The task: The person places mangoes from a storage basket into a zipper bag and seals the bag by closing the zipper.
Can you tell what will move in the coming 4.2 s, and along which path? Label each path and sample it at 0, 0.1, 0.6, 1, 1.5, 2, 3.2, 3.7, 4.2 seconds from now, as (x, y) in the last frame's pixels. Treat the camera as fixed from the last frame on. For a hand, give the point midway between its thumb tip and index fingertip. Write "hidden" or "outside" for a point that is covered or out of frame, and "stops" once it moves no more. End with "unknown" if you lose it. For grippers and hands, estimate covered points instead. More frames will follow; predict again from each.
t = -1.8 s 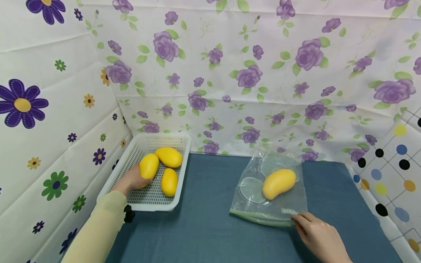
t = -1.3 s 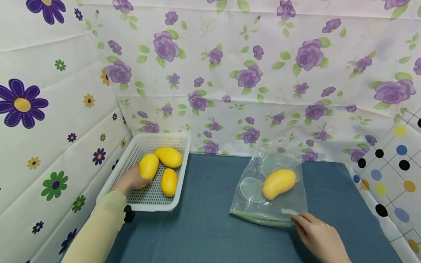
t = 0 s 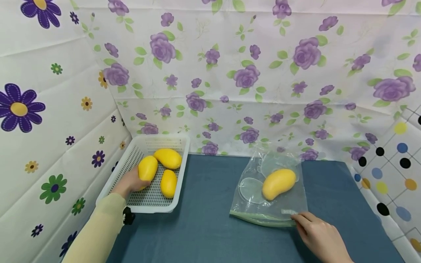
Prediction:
large yellow mango: (147, 171) (147, 171) (147, 171) (146, 170) (148, 167) (147, 166) (149, 166) (155, 169) (170, 177)
left hand: (145, 173) (145, 173) (144, 174) (144, 174) (146, 171) (144, 168) (146, 170) (151, 173) (165, 181)

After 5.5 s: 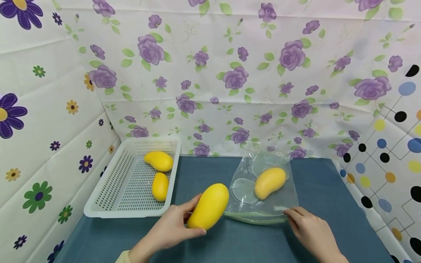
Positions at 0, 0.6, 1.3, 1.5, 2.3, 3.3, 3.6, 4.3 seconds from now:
large yellow mango: (209, 207) (225, 223) (235, 233) (238, 234) (242, 233) (246, 225) (246, 226) (251, 223)
left hand: (202, 207) (219, 223) (229, 232) (231, 233) (234, 233) (239, 229) (242, 232) (251, 226)

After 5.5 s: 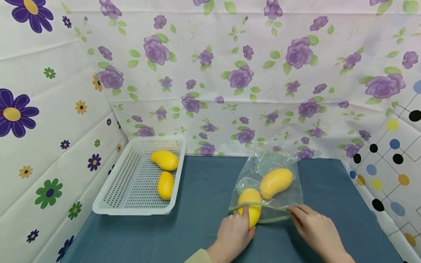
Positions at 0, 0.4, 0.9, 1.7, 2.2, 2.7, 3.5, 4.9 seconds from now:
large yellow mango: (249, 207) (250, 200) (251, 194) (256, 186) (259, 181) (261, 177) (263, 174) (263, 174)
left hand: (247, 215) (246, 211) (243, 203) (247, 194) (252, 192) (252, 196) (254, 204) (221, 204)

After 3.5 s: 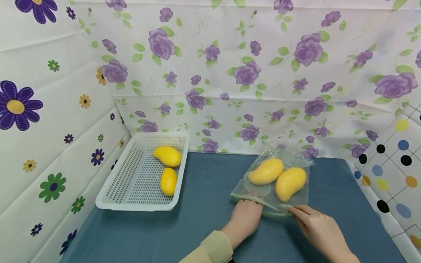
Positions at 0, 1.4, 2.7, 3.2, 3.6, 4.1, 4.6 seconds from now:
left hand: (257, 202) (225, 202) (166, 180) (163, 183) (162, 182) (165, 180) (167, 180)

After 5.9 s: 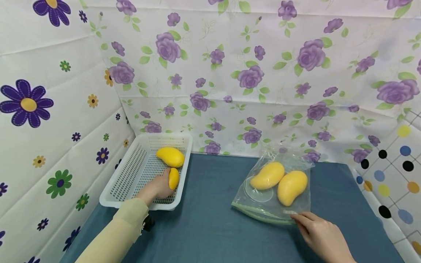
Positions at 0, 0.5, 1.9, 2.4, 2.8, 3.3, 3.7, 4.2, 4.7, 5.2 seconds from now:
small yellow mango: (172, 181) (172, 181) (171, 180) (169, 180) (165, 176) (160, 170) (159, 171) (164, 174) (169, 174) (187, 186)
left hand: (168, 179) (169, 179) (169, 176) (169, 175) (164, 173) (160, 168) (160, 169) (163, 171) (169, 172) (188, 183)

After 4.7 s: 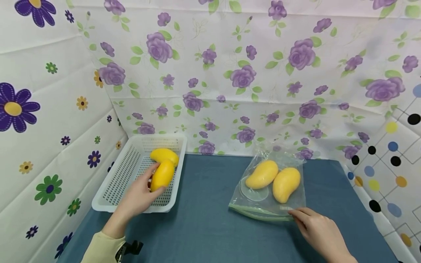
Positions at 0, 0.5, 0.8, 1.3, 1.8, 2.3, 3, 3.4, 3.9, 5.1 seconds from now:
small yellow mango: (162, 176) (181, 187) (192, 193) (214, 210) (232, 224) (243, 226) (251, 222) (254, 219) (260, 212) (262, 202)
left hand: (162, 174) (182, 185) (192, 191) (214, 207) (232, 221) (242, 224) (246, 219) (249, 219) (256, 215) (263, 214)

